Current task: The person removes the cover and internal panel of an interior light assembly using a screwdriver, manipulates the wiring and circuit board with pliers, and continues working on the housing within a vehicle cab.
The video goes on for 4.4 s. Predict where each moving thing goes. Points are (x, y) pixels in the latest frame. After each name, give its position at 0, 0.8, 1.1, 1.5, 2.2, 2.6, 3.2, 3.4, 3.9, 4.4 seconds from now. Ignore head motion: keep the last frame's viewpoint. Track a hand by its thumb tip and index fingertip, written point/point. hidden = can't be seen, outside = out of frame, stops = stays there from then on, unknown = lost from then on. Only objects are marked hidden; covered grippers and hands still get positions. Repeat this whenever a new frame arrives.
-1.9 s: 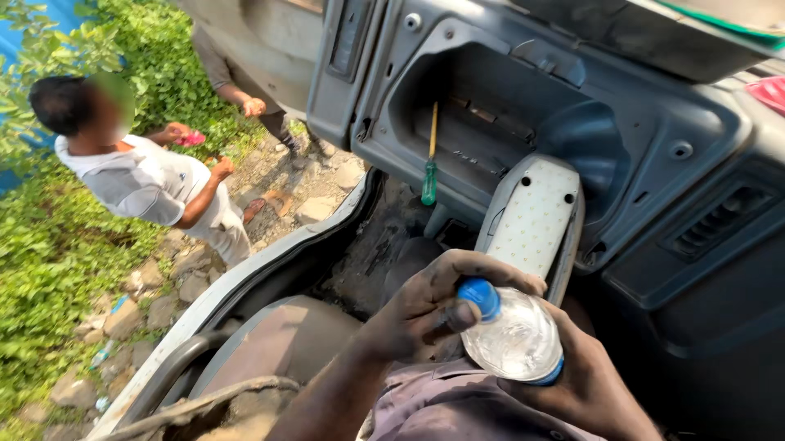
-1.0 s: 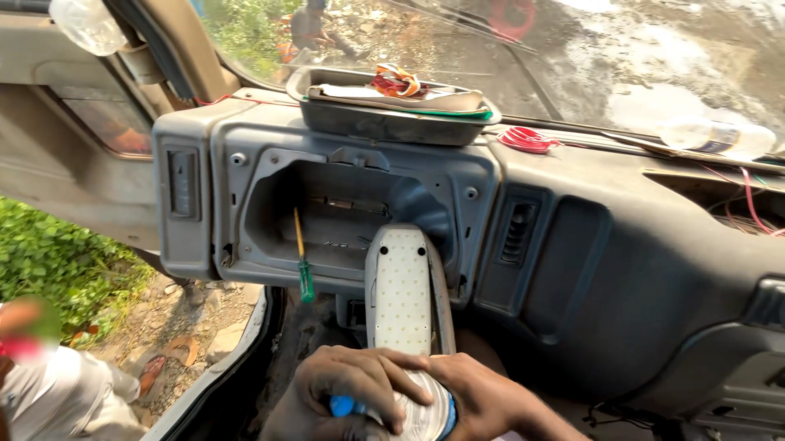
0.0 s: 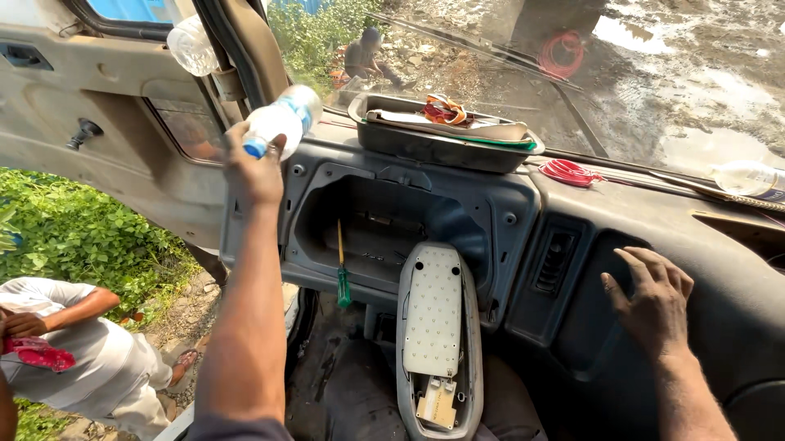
white LED panel: (433, 311) (433, 311) (433, 311) (425, 288) (439, 284) (433, 282) (412, 279) (417, 281) (403, 273) (393, 262)
small beige circuit board: (437, 404) (437, 404) (437, 404) (428, 398) (436, 396) (440, 392) (434, 386) (443, 387) (448, 335) (444, 316)
left hand: (284, 137)/(246, 123) (344, 353)/(339, 348) (377, 372)/(366, 348) (416, 362)/(409, 321) (424, 352)/(407, 310) (413, 331)/(416, 321) (411, 345)/(403, 333) (414, 343)/(407, 331) (418, 350)/(405, 319) (423, 293)/(424, 299)
right hand: (605, 278)/(619, 251) (578, 283)/(578, 277) (452, 365)/(456, 347) (432, 390)/(445, 364) (438, 386)/(455, 361) (451, 381)/(450, 367) (453, 361)/(429, 359) (458, 365)/(440, 358) (457, 335)/(447, 321) (454, 309)/(452, 309)

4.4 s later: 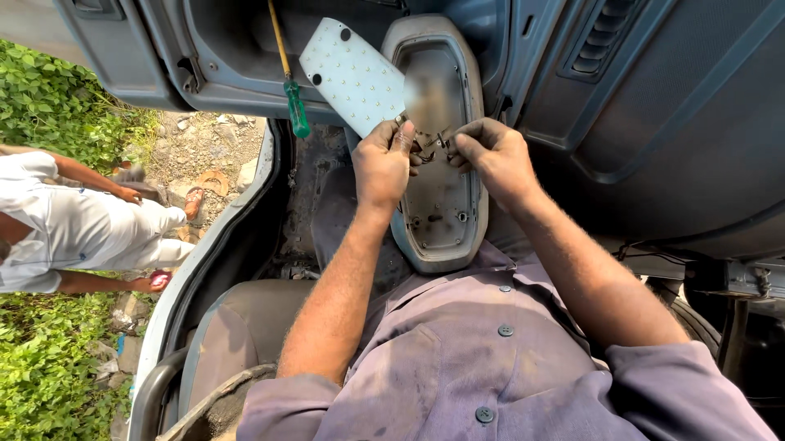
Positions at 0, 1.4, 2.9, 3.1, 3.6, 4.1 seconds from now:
white LED panel: (358, 81) (360, 91) (390, 84) (398, 87) (388, 120) (388, 120)
small beige circuit board: (442, 143) (436, 127) (458, 149) (458, 160) (447, 176) (445, 184)
left hand: (412, 121)/(415, 128) (433, 136)/(432, 133) (396, 82)/(368, 48) (406, 85)/(379, 51) (443, 184)/(440, 170) (440, 190)/(440, 180)
right hand: (457, 137)/(454, 136) (455, 121)/(448, 139) (481, 135)/(474, 136) (485, 147)/(480, 147) (458, 176)/(458, 166) (456, 186)/(453, 173)

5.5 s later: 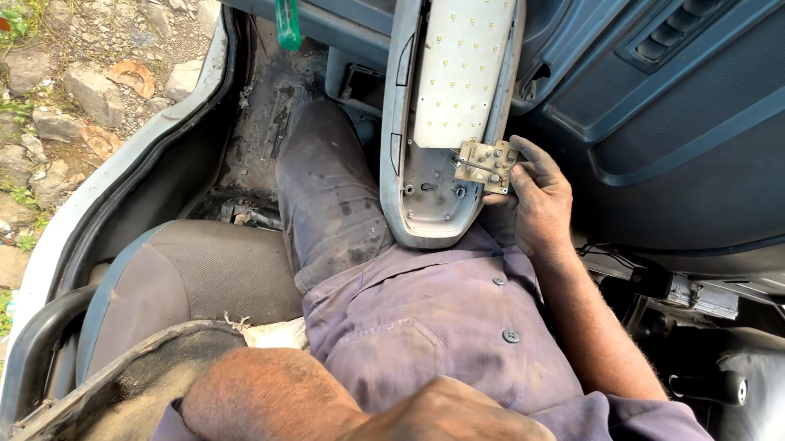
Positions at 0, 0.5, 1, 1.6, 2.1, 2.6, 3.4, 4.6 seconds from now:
small beige circuit board: (486, 165) (489, 162) (491, 162) (489, 160) (493, 157) (494, 156) (496, 147) (494, 154)
left hand: outside outside outside (468, 199)/(467, 178) (461, 164)/(459, 147) (454, 173)/(461, 146) (446, 189)/(467, 138) (461, 167)/(456, 147)

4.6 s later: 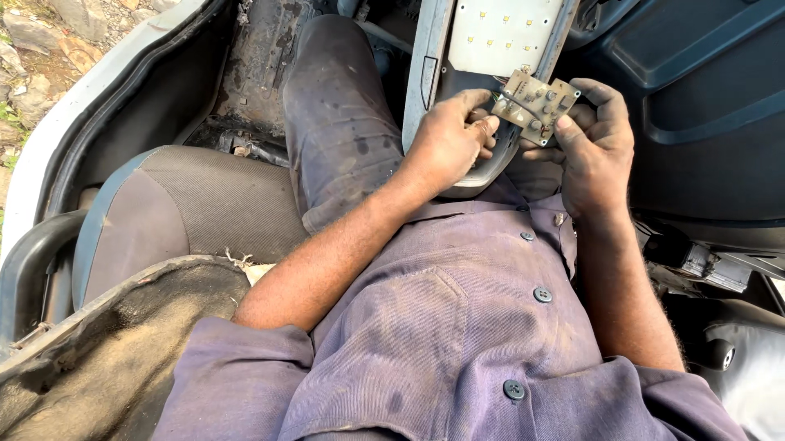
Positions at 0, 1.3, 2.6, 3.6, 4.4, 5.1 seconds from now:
small beige circuit board: (535, 105) (535, 114) (530, 112) (526, 118) (523, 103) (520, 111)
left hand: (495, 118)/(489, 95) (495, 122)/(497, 106) (491, 123)/(499, 109) (499, 107)/(495, 109) (504, 111)/(497, 109) (505, 111)/(500, 105)
right hand: (564, 114)/(575, 81) (566, 112)/(548, 103) (568, 104)/(548, 92) (559, 112)/(553, 97) (530, 106)/(540, 86) (530, 81)/(534, 87)

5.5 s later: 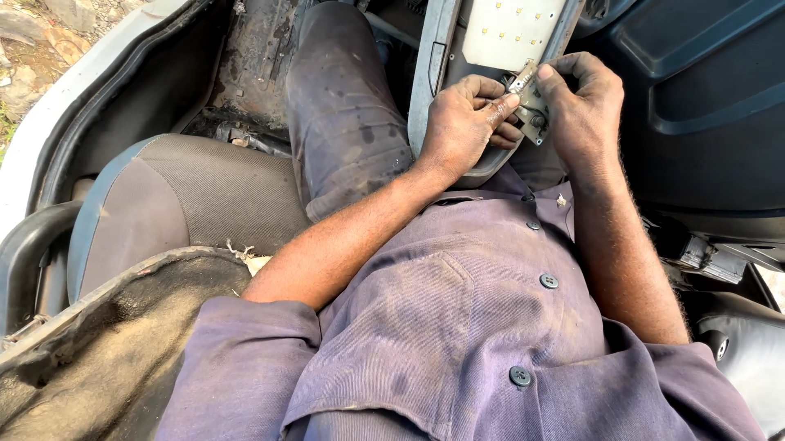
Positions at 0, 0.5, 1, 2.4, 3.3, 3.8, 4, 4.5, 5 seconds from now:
small beige circuit board: (529, 102) (533, 100) (533, 102) (515, 124) (541, 110) stops
left hand: (515, 97)/(507, 94) (515, 91)/(510, 93) (514, 92)/(509, 92) outside (135, 10)/outside (122, 328)/(110, 343) (237, 399)/(220, 409) (261, 372)/(239, 367) (273, 378)/(244, 370)
right hand: (544, 67)/(542, 71) (547, 66)/(542, 72) (552, 66)/(542, 74) (571, 125)/(569, 107) (670, 80)/(679, 49) unknown

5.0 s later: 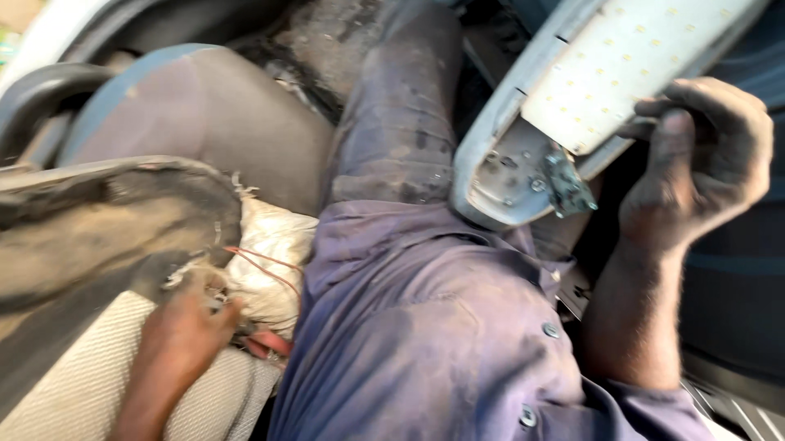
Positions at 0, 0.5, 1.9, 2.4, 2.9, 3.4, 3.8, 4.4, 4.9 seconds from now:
white LED panel: (626, 64) (626, 64) (626, 64) (626, 64) (626, 64) (663, 24) (681, 55) (760, 108) (760, 108)
small beige circuit board: (568, 184) (568, 184) (595, 178) (621, 151) (615, 158) (638, 112) (631, 134) (630, 154) (619, 182)
red-handled pliers: (251, 334) (190, 337) (617, 284) (601, 251) (603, 257) (604, 257) (621, 246) (613, 250) (598, 255)
left hand: (237, 302)/(212, 283) (150, 355)/(146, 332) (632, 193)/(646, 173) (670, 168)/(670, 152) (649, 168)/(687, 162) (680, 120)/(700, 107) (672, 132)/(701, 124) (667, 175)/(700, 159) (651, 193)/(680, 194)
right hand: (679, 108)/(683, 102) (410, 242)/(390, 213) (597, 324)/(600, 287) (588, 295)/(602, 256) (595, 308)/(603, 264) (590, 300)/(593, 275) (605, 291)/(620, 245) (601, 300)/(612, 259) (582, 298)/(583, 284)

